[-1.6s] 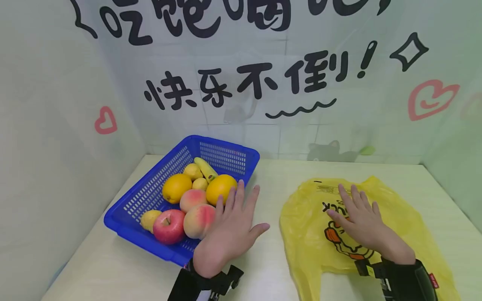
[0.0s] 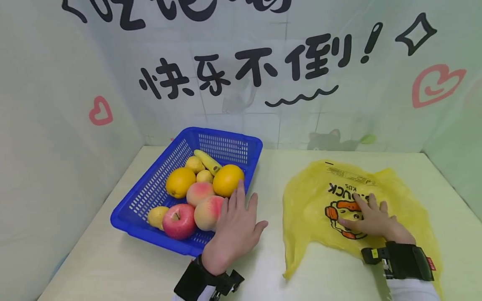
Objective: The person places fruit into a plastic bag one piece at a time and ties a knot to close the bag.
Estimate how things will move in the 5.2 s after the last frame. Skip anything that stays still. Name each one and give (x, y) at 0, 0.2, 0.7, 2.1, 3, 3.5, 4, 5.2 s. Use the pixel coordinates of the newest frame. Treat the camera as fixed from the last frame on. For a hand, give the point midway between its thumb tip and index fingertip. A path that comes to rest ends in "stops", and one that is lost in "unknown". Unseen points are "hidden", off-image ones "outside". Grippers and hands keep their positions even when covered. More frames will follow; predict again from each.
yellow plastic bag: (359, 209) (360, 204) (354, 199) (352, 204) (355, 215) (353, 219) (352, 222) (344, 225)
left hand: (256, 207) (257, 206) (257, 207) (258, 211) (259, 211) (260, 213) (277, 220) (300, 225)
right hand: (340, 204) (343, 202) (342, 193) (344, 205) (342, 213) (346, 210) (330, 214) (322, 205)

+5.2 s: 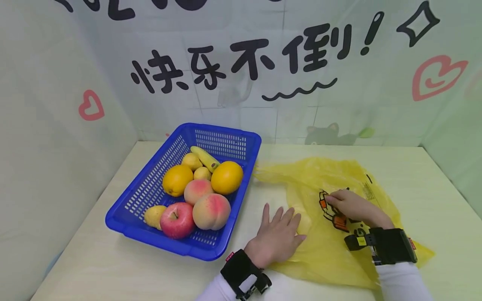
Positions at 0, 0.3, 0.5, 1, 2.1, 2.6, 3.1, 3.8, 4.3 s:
yellow plastic bag: (343, 222) (338, 218) (338, 217) (344, 215) (343, 212) stops
left hand: (298, 222) (290, 229) (286, 230) (283, 230) (285, 224) (210, 190) (217, 201) (219, 209) (218, 209)
right hand: (320, 201) (339, 196) (348, 193) (372, 179) (362, 172) (367, 177) stops

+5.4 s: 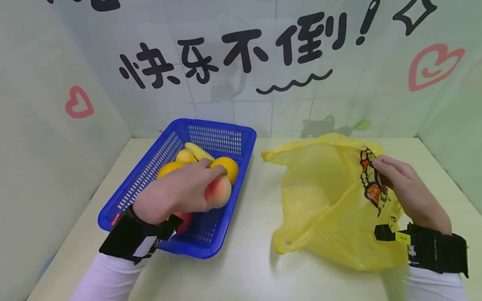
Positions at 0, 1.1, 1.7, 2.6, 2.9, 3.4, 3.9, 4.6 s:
pink peach: (215, 191) (316, 192) (321, 200) (321, 207) (320, 209) (318, 209) (312, 210) (312, 210)
left hand: (220, 186) (311, 190) (318, 198) (318, 206) (320, 210) (316, 207) (297, 202) (227, 156)

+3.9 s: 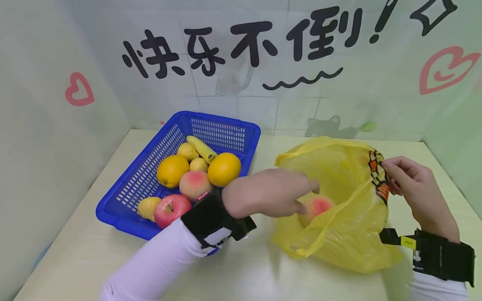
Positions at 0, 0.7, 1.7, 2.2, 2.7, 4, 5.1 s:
orange: (224, 169) (224, 169) (227, 170) (228, 171) (227, 169) (265, 180) (323, 169)
left hand: (303, 203) (231, 152) (230, 172) (230, 172) (229, 170) (268, 180) (321, 169)

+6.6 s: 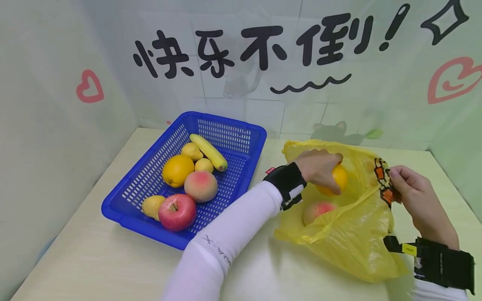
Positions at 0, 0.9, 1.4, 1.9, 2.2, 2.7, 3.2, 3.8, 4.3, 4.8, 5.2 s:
orange: (333, 179) (336, 187) (340, 189) stops
left hand: (332, 180) (335, 188) (345, 189) (343, 184) (342, 190) (336, 204) (287, 164) (215, 154) (214, 176) (208, 186) (209, 186)

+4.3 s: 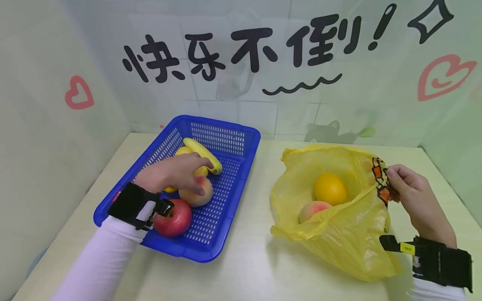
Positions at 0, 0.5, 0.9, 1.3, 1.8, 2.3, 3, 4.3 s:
pink peach: (196, 191) (198, 192) (198, 192) (198, 192) (198, 192) (198, 191) (209, 182) (301, 180)
left hand: (208, 180) (203, 189) (203, 190) (205, 190) (205, 191) (204, 189) (214, 178) (299, 178)

